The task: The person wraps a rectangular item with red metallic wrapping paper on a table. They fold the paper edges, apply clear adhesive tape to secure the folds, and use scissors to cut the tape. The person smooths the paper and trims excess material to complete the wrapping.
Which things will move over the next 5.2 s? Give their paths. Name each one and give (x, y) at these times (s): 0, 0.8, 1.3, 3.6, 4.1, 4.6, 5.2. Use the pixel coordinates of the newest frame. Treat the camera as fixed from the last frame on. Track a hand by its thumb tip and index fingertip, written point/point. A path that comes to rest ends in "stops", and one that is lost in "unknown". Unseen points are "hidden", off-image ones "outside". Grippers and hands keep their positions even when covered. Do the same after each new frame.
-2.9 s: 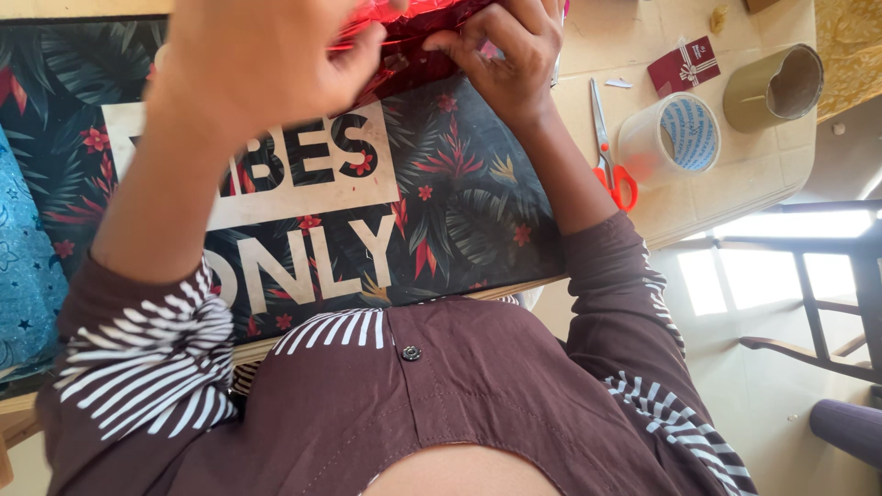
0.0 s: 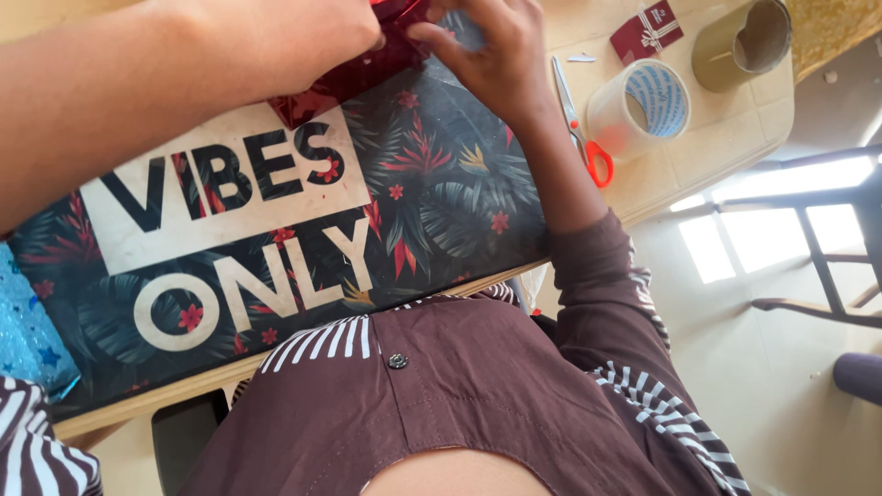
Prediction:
box in red metallic wrapping paper: (361, 58) (392, 45) (391, 47) hidden (370, 52) (373, 52) (289, 64)
clear tape roll: (639, 107) (638, 99) (614, 116) (400, 152) (394, 147) (385, 153) (398, 170)
left hand: (302, 53)/(316, 44) (349, 43)/(371, 31) (352, 45)/(370, 35) unknown
right hand: (437, 34)/(458, 18) (616, 83)/(659, 68) (618, 77)/(635, 58) (413, 142)/(412, 125) (410, 109)/(418, 106) (439, 74)/(403, 107) (434, 117)/(419, 108)

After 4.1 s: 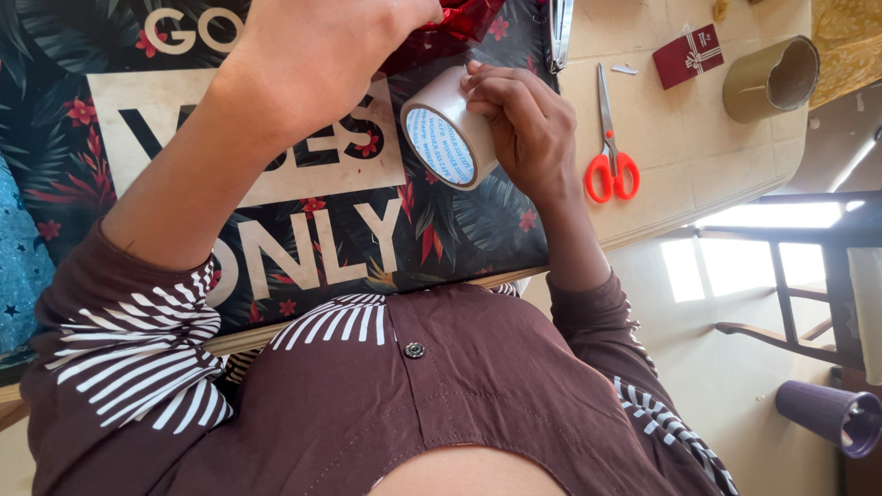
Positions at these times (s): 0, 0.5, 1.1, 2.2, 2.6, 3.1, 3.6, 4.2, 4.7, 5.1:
box in red metallic wrapping paper: (444, 25) (447, 26) (391, 54) stops
clear tape roll: (452, 130) (447, 134) (452, 154) (447, 151) (443, 154) (439, 155) (439, 193) (469, 196) (484, 180) (481, 184)
left hand: (369, 25)/(420, 4) (392, 36)/(414, 22) (475, 154)/(464, 85) (451, 103)/(495, 25) (454, 110)/(493, 41) (447, 104)/(495, 34) (456, 118)/(489, 74) (462, 126)/(488, 22) (514, 173)/(503, 137) (495, 161)/(464, 174)
right hand: (470, 93)/(480, 91) (518, 60)/(463, 89) (488, 104)/(478, 93) (503, 90)/(485, 81) (487, 112)/(500, 102) (491, 135)/(494, 131) (504, 153)/(503, 161) (542, 147)/(536, 147) (562, 125)/(556, 122) (635, 120)/(626, 112)

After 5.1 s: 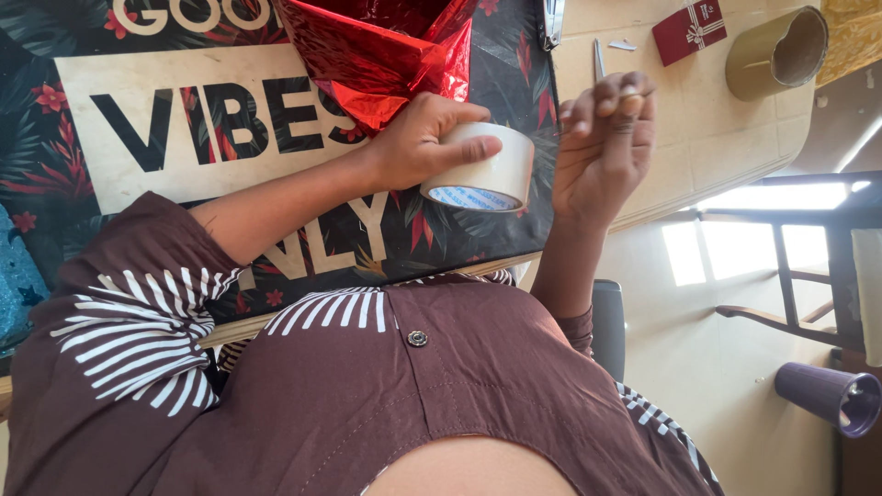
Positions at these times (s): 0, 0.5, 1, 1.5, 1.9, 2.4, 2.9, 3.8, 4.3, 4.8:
clear tape roll: (480, 168) (463, 186) (596, 99) (615, 102) (604, 116) (614, 124) (622, 116) (641, 128) (634, 109) (632, 108)
orange-handled scissors: (601, 76) (601, 76) (601, 76) (601, 76) (601, 76) (601, 76) (601, 76) (601, 76) (637, 140) (641, 135)
left hand: (495, 144)/(462, 158) (478, 152)/(437, 165) (616, 75)/(609, 64) (640, 37)/(636, 71) (595, 62)/(604, 84) (668, 81)/(661, 38) (623, 76)/(688, 27) (601, 152)/(697, 127) (605, 119)/(712, 45) (598, 109)/(711, 42)
right hand: (636, 103)/(627, 95) (768, 107)/(768, 94) (737, 119)/(768, 81) (651, 121)/(754, 84) (601, 125)/(776, 80) (608, 134)/(783, 63) (749, 198)/(850, 81) (868, 132)/(845, 63) (636, 148)/(648, 141) (622, 158)/(642, 155)

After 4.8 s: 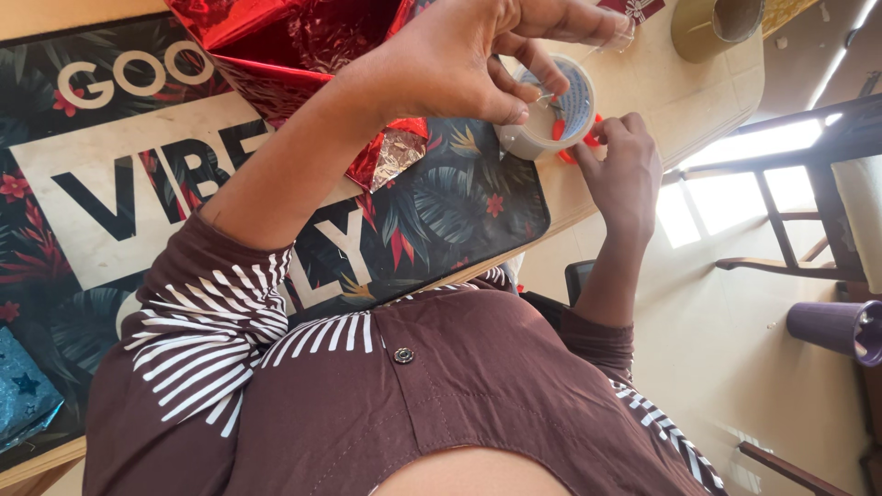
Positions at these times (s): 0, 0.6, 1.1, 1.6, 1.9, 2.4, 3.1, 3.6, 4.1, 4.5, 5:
clear tape roll: (546, 107) (551, 111) (561, 112) (559, 113) (557, 113) (551, 118) (555, 117) (561, 118) (556, 111) stops
orange-handled scissors: (571, 127) (654, 77) (604, 170) (595, 175) (615, 179) (610, 173) (601, 172) (598, 174) (605, 174) (680, 117) (615, 105)
left hand: (516, 114)/(602, 29) (525, 115)/(599, 14) (526, 117)/(606, 32) (531, 125)/(618, 50) (526, 123)/(617, 48) (529, 130)/(611, 66) (515, 141)/(611, 79) (506, 138)/(599, 85) (505, 136)/(613, 59) (509, 120)/outside (501, 100)/outside
right hand: (574, 145)/(594, 137) (645, 114)/(660, 107) (614, 236)/(612, 161) (607, 242)/(602, 181) (617, 242)/(621, 194) (620, 227)/(625, 198) (612, 220)/(624, 203) (600, 226)/(627, 203) (600, 224)/(606, 200) (642, 150)/(683, 136) (630, 134)/(653, 110)

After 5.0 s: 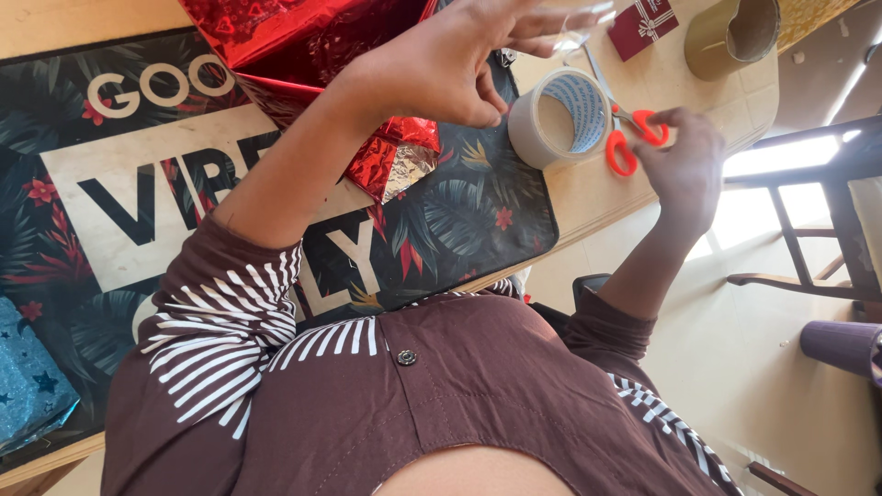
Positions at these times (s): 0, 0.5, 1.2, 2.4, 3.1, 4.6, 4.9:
left hand: (508, 108)/outside (491, 116)/(614, 9) (496, 152)/(540, 63) (452, 148)/(509, 112) (464, 101)/(548, 15) outside (492, 69)/(523, 30)
right hand: (634, 145)/(657, 121) (578, 80)/(588, 66) (545, 114)/(555, 108) (543, 93)/(539, 104) (570, 96)/(579, 72) (449, 148)/(477, 173) (445, 222)/(480, 195)

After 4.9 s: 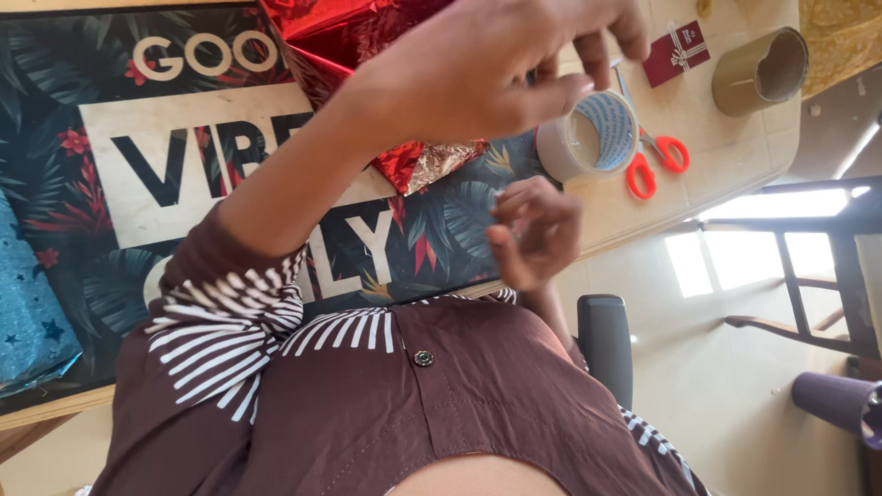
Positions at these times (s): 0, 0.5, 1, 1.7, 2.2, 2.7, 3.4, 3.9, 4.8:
box in red metallic wrapping paper: (351, 44) (424, 85) (381, 81) (403, 90) (409, 79) (405, 88) (406, 95) (384, 59) (391, 97)
left hand: (573, 82)/(612, 49) (379, 77)/(389, 75) (374, 181)/(390, 157) (408, 174)/(405, 167) (394, 186)/(392, 109) (328, 151)/(320, 146) (357, 228)/(359, 207) (321, 119)/(321, 120) (289, 195)/(280, 185)
right hand: (490, 225)/(529, 203) (488, 150)/(506, 126) (446, 164)/(429, 130) (460, 176)/(463, 138) (459, 122)/(462, 114) (436, 134)/(430, 112) (450, 152)/(456, 149) (437, 84)/(438, 63) (523, 142)/(521, 136)

